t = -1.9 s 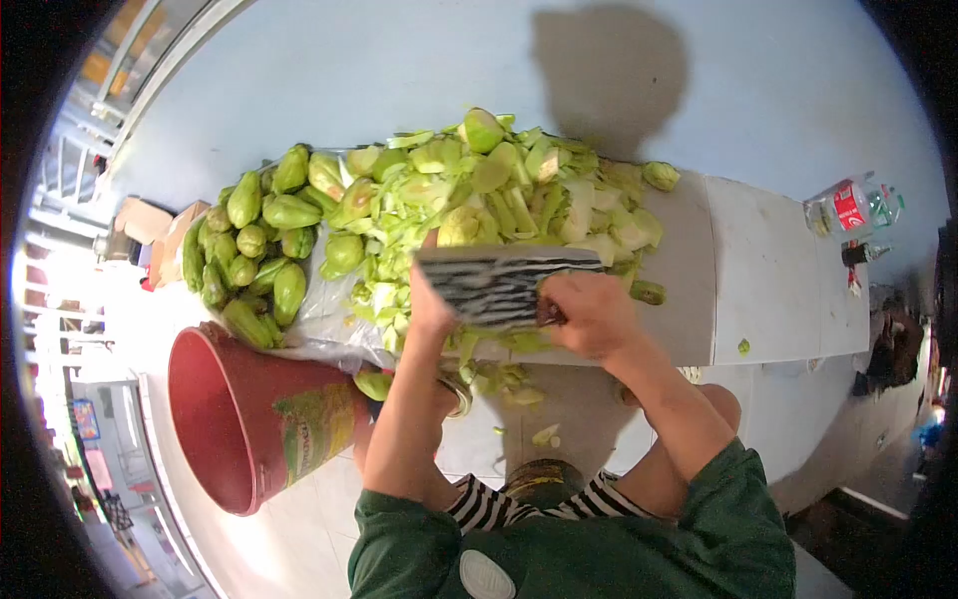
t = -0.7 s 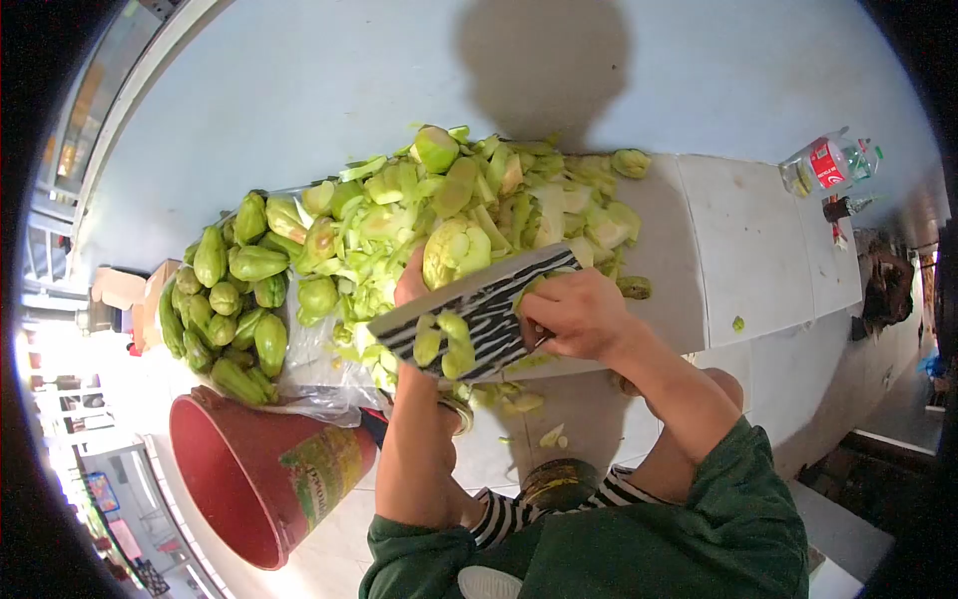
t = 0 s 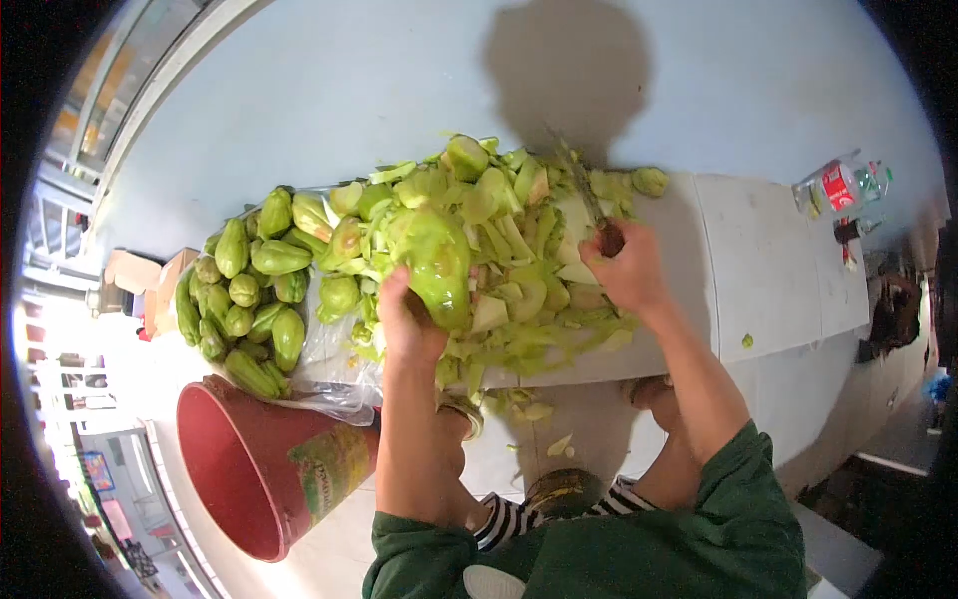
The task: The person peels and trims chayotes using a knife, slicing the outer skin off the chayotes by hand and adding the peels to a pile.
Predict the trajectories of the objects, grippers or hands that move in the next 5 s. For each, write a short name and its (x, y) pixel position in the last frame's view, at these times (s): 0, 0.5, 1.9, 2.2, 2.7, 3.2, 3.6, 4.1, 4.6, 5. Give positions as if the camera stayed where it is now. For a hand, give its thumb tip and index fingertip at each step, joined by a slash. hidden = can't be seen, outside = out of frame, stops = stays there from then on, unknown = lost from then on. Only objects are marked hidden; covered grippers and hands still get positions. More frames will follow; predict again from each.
cleaver with striped blade: (579, 183) (505, 319) (551, 218) (589, 190) (524, 288) (508, 318) (553, 204) (482, 326) (485, 329) (502, 320)
large green chayote: (436, 265) (473, 261) (475, 274) (448, 254) (448, 244) (494, 266) (442, 266) (450, 265) (476, 265) (471, 263)
left hand: (416, 266)/(429, 236) (483, 291)/(469, 250) (506, 311)/(485, 253) (485, 277)/(470, 256) (463, 271)/(445, 232) (499, 283)/(484, 243) (440, 290)/(448, 234) (411, 248)/(459, 235) (435, 250)/(478, 238) (437, 249)/(474, 235)
right hand: (586, 247)/(598, 245) (562, 330)/(562, 320) (589, 268)/(597, 259) (599, 249)/(610, 250) (573, 320)/(574, 297) (567, 336)/(570, 315) (586, 271)/(598, 264) (534, 336)/(531, 323) (539, 335)/(541, 327) (562, 333)/(563, 324)

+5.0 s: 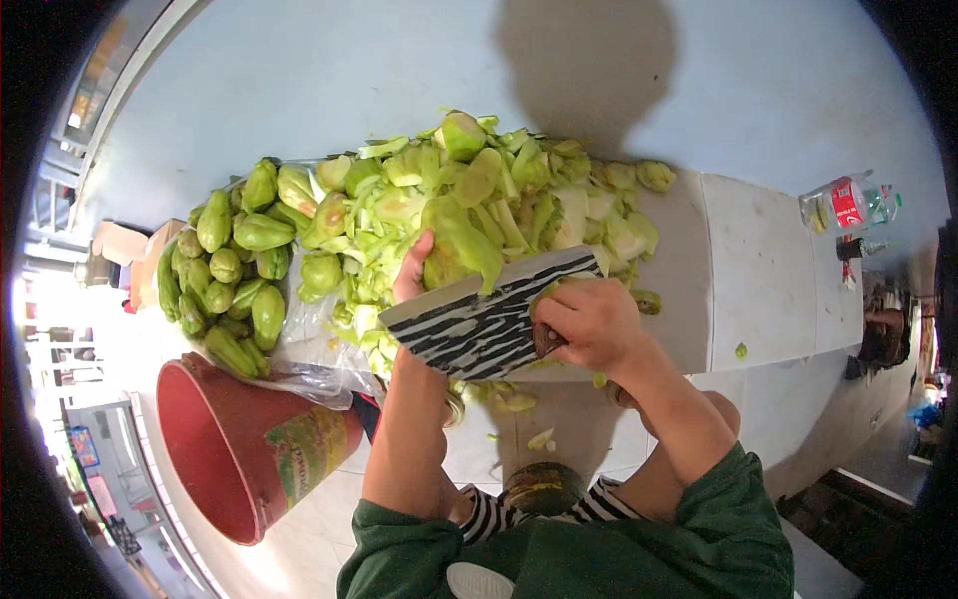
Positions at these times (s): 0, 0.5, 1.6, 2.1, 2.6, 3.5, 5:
cleaver with striped blade: (488, 316) (512, 278) (503, 302) (493, 303) (519, 262) (479, 325) (525, 250)
large green chayote: (458, 252) (450, 273) (445, 253) (453, 245) (428, 265) (451, 253) (430, 260)
left hand: (422, 234)/(463, 221) (417, 241)/(458, 229) (413, 235)/(450, 221) (411, 243)/(452, 236) (392, 233)/(438, 215) (413, 241)/(463, 228) (391, 234)/(436, 218)
right hand: (552, 335)/(555, 325) (553, 326)/(557, 300) (553, 330)/(556, 304) (556, 314)/(565, 307) (559, 295)/(569, 274) (548, 338)/(547, 323) (553, 295)/(564, 280)

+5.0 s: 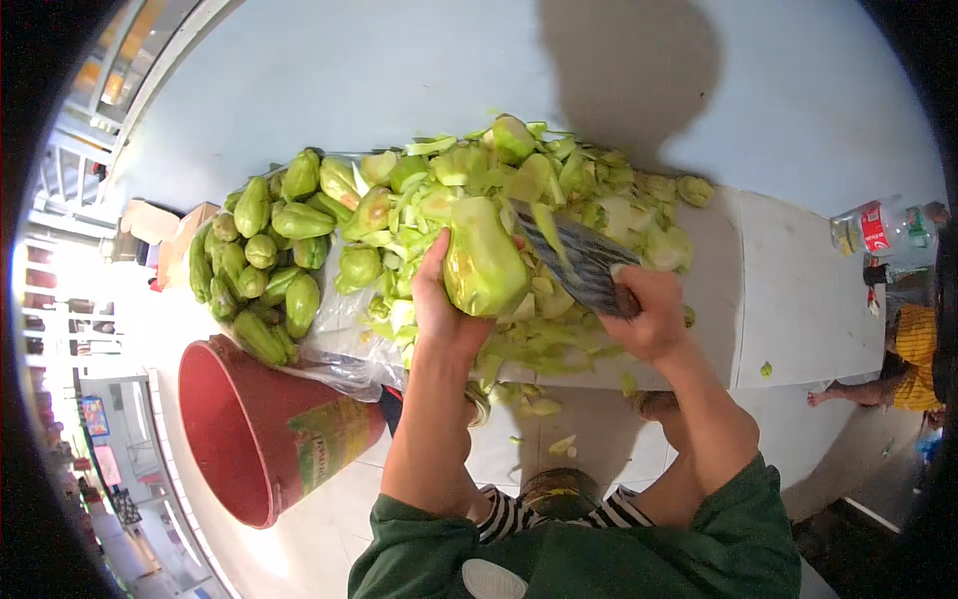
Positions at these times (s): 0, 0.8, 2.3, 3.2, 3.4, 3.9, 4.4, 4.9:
cleaver with striped blade: (573, 258) (547, 270) (494, 333) (514, 310) (540, 271) (539, 259) (504, 328) (504, 335)
large green chayote: (482, 261) (479, 269) (484, 260) (489, 245) (478, 278) (460, 266) (487, 261) (482, 263)
left hand: (445, 233)/(490, 220) (447, 233)/(485, 221) (448, 241)/(501, 231) (449, 243)/(507, 225) (445, 240)/(489, 217) (422, 242)/(468, 217) (449, 248)/(509, 230) (441, 253)/(498, 229)
right hand: (597, 303)/(609, 289) (578, 326)/(590, 314) (552, 351)/(560, 338) (577, 343)/(585, 328) (581, 313)/(593, 304) (575, 312)/(587, 297) (557, 346)/(567, 337) (564, 357)/(572, 342)

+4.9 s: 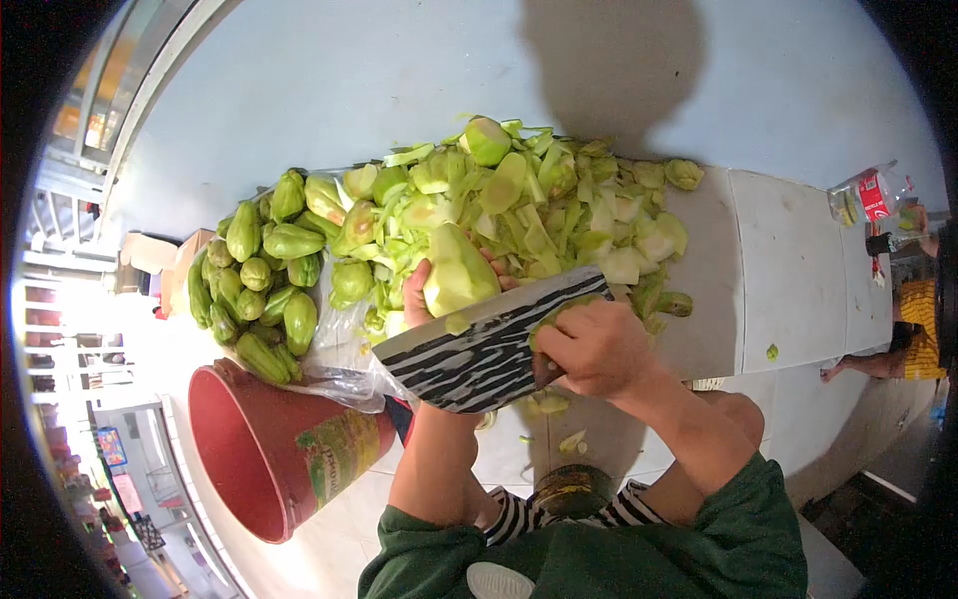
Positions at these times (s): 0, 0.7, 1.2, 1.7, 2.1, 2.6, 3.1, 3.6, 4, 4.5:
cleaver with striped blade: (486, 343) (511, 298) (519, 279) (513, 288) (511, 296) (501, 313) (484, 334) (508, 296) (498, 309) (534, 220)
large green chayote: (458, 273) (450, 262) (456, 289) (466, 281) (466, 252) (441, 264) (461, 271) (441, 259) (445, 250) (463, 286)
left hand: (416, 266)/(471, 236) (407, 272)/(450, 235) (413, 267)/(457, 225) (417, 273)/(465, 227) (412, 276)/(465, 223) (399, 263)/(444, 227) (420, 276)/(469, 237) (410, 268)/(462, 222) (403, 275)/(464, 210) (412, 281)/(480, 227)
right hand: (550, 361)/(556, 345) (554, 346)/(564, 318) (568, 321)/(577, 312) (562, 327)/(571, 304) (566, 326)/(572, 313) (562, 338)/(568, 323) (540, 352)/(544, 336) (556, 342)/(562, 317) (557, 342)/(562, 319) (574, 281)/(580, 270)

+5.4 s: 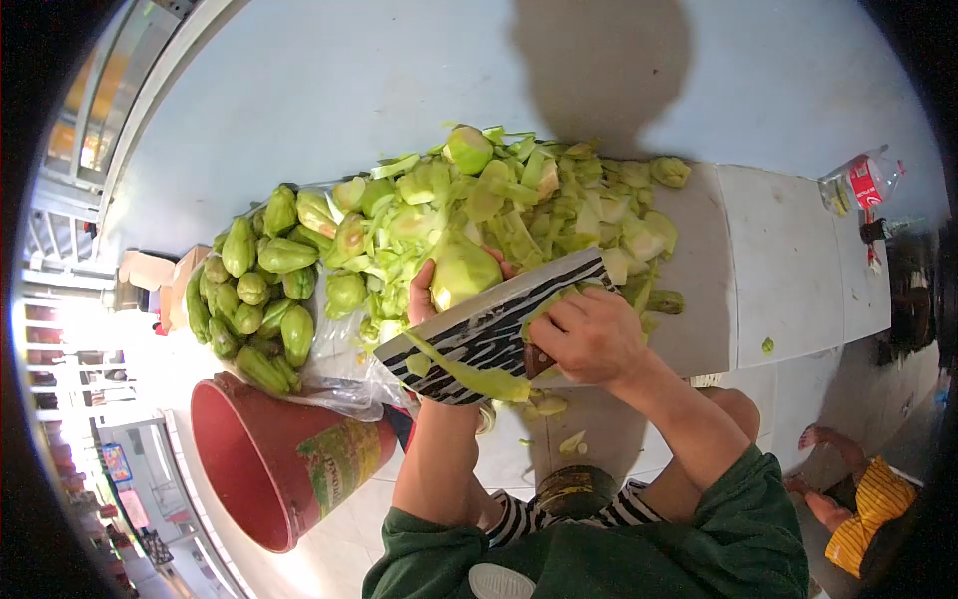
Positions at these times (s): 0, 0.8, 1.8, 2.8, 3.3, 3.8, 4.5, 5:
cleaver with striped blade: (484, 331) (519, 286) (545, 220) (503, 311) (537, 232) (487, 325) (517, 286) (522, 267)
large green chayote: (463, 274) (434, 281) (448, 275) (458, 258) (473, 289) (449, 268) (440, 282) (454, 290)
left hand: (423, 264)/(479, 249) (396, 264)/(435, 235) (404, 263)/(441, 233) (416, 259)/(460, 240) (430, 263)/(471, 246) (414, 262)/(467, 245) (397, 262)/(442, 233) (417, 268)/(456, 240)
right hand: (543, 343)/(546, 334) (571, 325)/(575, 312) (582, 279)/(591, 265) (570, 339)/(574, 327) (585, 280)/(596, 272) (544, 346)/(547, 326) (571, 316)/(577, 306) (574, 305)/(573, 285)

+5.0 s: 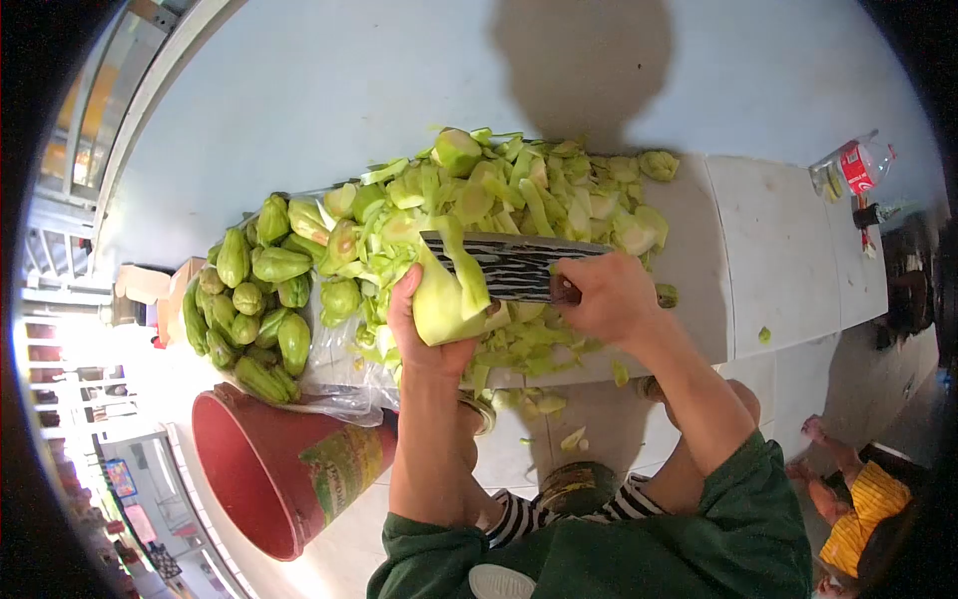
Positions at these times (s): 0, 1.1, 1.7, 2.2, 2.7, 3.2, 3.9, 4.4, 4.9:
cleaver with striped blade: (513, 267) (499, 297) (497, 291) (518, 252) (488, 317) (503, 282) (493, 302) (516, 266) (495, 310)
large green chayote: (446, 292) (430, 267) (436, 289) (446, 285) (434, 270) (429, 290) (438, 270) (434, 283) (446, 270)
right hand: (566, 303)/(564, 282) (556, 326)/(559, 314) (553, 320)/(562, 308) (568, 292)/(574, 282) (543, 348)/(543, 322) (549, 320)/(558, 304) (555, 328)/(561, 321) (555, 314)/(559, 293) (550, 338)/(552, 322)

